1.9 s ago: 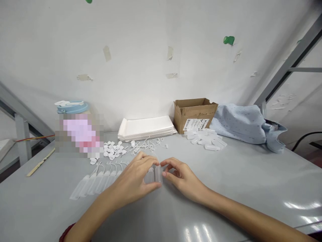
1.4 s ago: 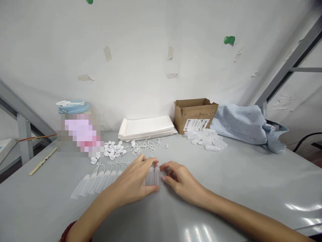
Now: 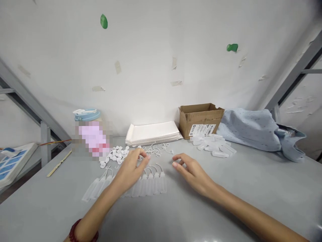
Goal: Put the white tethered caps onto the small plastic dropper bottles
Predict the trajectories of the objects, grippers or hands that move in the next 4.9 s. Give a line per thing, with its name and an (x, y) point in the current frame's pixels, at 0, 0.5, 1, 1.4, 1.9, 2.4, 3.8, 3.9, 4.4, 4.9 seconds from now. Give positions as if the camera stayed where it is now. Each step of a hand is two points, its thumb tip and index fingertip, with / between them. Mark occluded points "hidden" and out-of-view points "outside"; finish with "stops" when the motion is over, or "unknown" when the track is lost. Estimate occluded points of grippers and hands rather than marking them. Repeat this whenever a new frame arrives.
small translucent dropper bottle: hidden hidden hidden hidden hidden (204, 141) (171, 163) (171, 166) (171, 164) (170, 171)
white tethered cap: hidden hidden hidden (136, 149) (139, 148) (140, 147) (151, 155) (153, 156) (156, 160) (166, 164)
left hand: (149, 156)/(147, 159) (139, 157)/(140, 158) (141, 156)/(142, 158) (136, 148)/(138, 150) (139, 146)/(139, 148) (141, 147)/(141, 149) (148, 155)/(150, 159) (151, 156)/(152, 160) (155, 159)/(154, 164) (166, 165)/(166, 164)
right hand: (174, 162)/(172, 160) (200, 145)/(195, 142) (203, 148)/(195, 145) (202, 148)/(194, 146) (202, 147)/(194, 146) (204, 142)/(199, 140) (170, 169)/(181, 167) (170, 173)/(179, 168) (171, 173)/(167, 157) (172, 180)/(167, 164)

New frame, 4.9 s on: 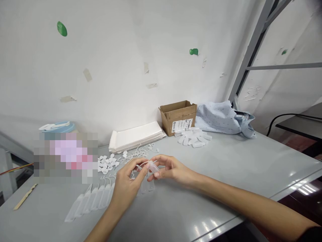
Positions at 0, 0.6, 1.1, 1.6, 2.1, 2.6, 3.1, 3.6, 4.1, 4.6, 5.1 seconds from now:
small translucent dropper bottle: (154, 169) (154, 173) (157, 172) (156, 175) (156, 179) stops
white tethered cap: (150, 163) (152, 167) (155, 163) (155, 165) (156, 170) stops
left hand: (149, 164)/(150, 163) (152, 167)/(156, 177) (154, 175)/(156, 165) (158, 181)/(157, 171) (159, 186)/(158, 175) (154, 186)/(156, 176) (156, 184)/(152, 179) (132, 164)/(139, 164) (133, 164)/(141, 164) (130, 157)/(132, 158) (132, 157)/(130, 156)
right hand: (154, 176)/(150, 163) (152, 180)/(150, 169) (153, 168)/(156, 166) (152, 171)/(155, 170) (159, 173)/(159, 178) (160, 174)/(157, 175) (161, 172)/(158, 173) (166, 162)/(163, 163) (168, 156)/(165, 156) (179, 140)/(176, 139) (186, 138)/(178, 134)

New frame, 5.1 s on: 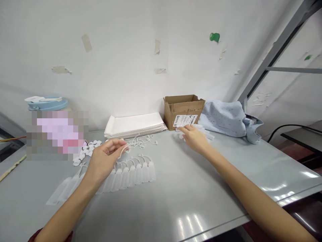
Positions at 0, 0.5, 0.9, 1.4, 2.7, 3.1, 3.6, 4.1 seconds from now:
small translucent dropper bottle: hidden (178, 136) (161, 150) (155, 153) (158, 165) (156, 166) (159, 161) (160, 163)
white tethered cap: (126, 145) (133, 146) (139, 151) (147, 157) (150, 163) (153, 160) (157, 156) (159, 155)
left hand: (129, 146)/(126, 144) (133, 148)/(132, 145) (140, 150)/(139, 151) (147, 157)/(149, 159) (153, 162)/(158, 167) (155, 164)/(159, 168) (151, 168)/(158, 156) (157, 172)/(160, 158)
right hand: (187, 134)/(180, 129) (184, 139)/(177, 139) (166, 147)/(163, 147) (161, 152)/(161, 149) (154, 170)/(159, 161) (154, 172)/(150, 155) (155, 164)/(157, 156) (155, 161)/(158, 156)

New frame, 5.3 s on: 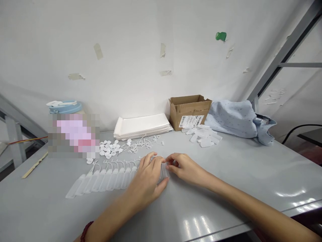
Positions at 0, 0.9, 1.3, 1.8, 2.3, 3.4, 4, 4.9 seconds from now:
small translucent dropper bottle: hidden hidden hidden (194, 138) (191, 140) (160, 157) (162, 158) (166, 157)
white tethered cap: hidden hidden hidden hidden (126, 143) (152, 154) (158, 157) (163, 151)
left hand: (163, 177)/(167, 164) (162, 175)/(164, 161) (132, 147)/(137, 145) (152, 153)/(154, 152) (125, 139)/(130, 130) (153, 155)/(153, 153) (155, 160)/(160, 154) (164, 168)/(164, 150)
right hand: (168, 166)/(165, 165) (169, 162)/(166, 157) (193, 138)/(187, 134) (203, 139)/(193, 137) (198, 141)/(189, 141) (167, 162)/(167, 165) (168, 163)/(167, 163) (166, 163)/(166, 154)

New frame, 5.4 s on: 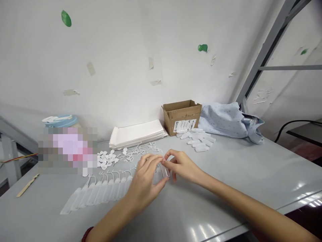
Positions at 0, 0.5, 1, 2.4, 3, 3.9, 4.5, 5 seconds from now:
small translucent dropper bottle: (165, 169) (167, 174) (166, 176) (167, 174) (166, 175) stops
white tethered cap: (163, 160) (165, 165) (164, 166) stops
left hand: (164, 175)/(166, 160) (166, 181)/(167, 167) (165, 182)/(167, 169) (158, 180)/(157, 163) (156, 175)/(153, 159) (129, 160)/(130, 162) (129, 158)/(130, 161) (129, 152)/(129, 155)
right hand: (163, 162)/(165, 163) (167, 167)/(170, 173) (167, 168)/(168, 172) (168, 176)/(167, 164) (169, 190)/(162, 170) (170, 191)/(161, 166) (188, 135)/(184, 133) (186, 135)/(180, 133)

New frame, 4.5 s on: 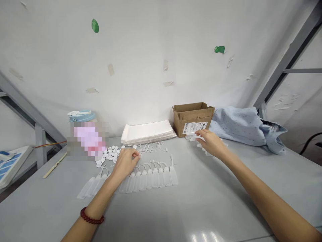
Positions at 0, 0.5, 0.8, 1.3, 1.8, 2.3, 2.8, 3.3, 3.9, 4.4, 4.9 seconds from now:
small translucent dropper bottle: hidden hidden hidden (190, 137) (179, 141) (165, 160) (169, 166) (171, 165) (173, 167) (174, 166) (180, 170)
white tethered cap: (138, 155) (138, 150) (140, 149) (149, 153) (154, 155) (160, 160) (166, 158) (170, 154) (174, 156) (174, 156) (179, 160)
left hand: (138, 156)/(139, 158) (139, 149)/(139, 152) (141, 150)/(140, 152) (151, 153)/(148, 155) (155, 154)/(153, 157) (162, 160)/(161, 165) (166, 165)/(167, 158) (171, 171)/(172, 155) (166, 170)/(175, 162) (169, 170)/(174, 157) (180, 177)/(181, 159)
right hand: (198, 138)/(194, 136) (195, 138)/(190, 135) (194, 139)/(190, 134) (196, 140)/(193, 137) (185, 144)/(180, 138) (167, 165)/(161, 155) (167, 165)/(165, 157) (172, 160)/(167, 155) (174, 156)/(168, 160) (174, 156)/(169, 159) (177, 159)/(178, 166)

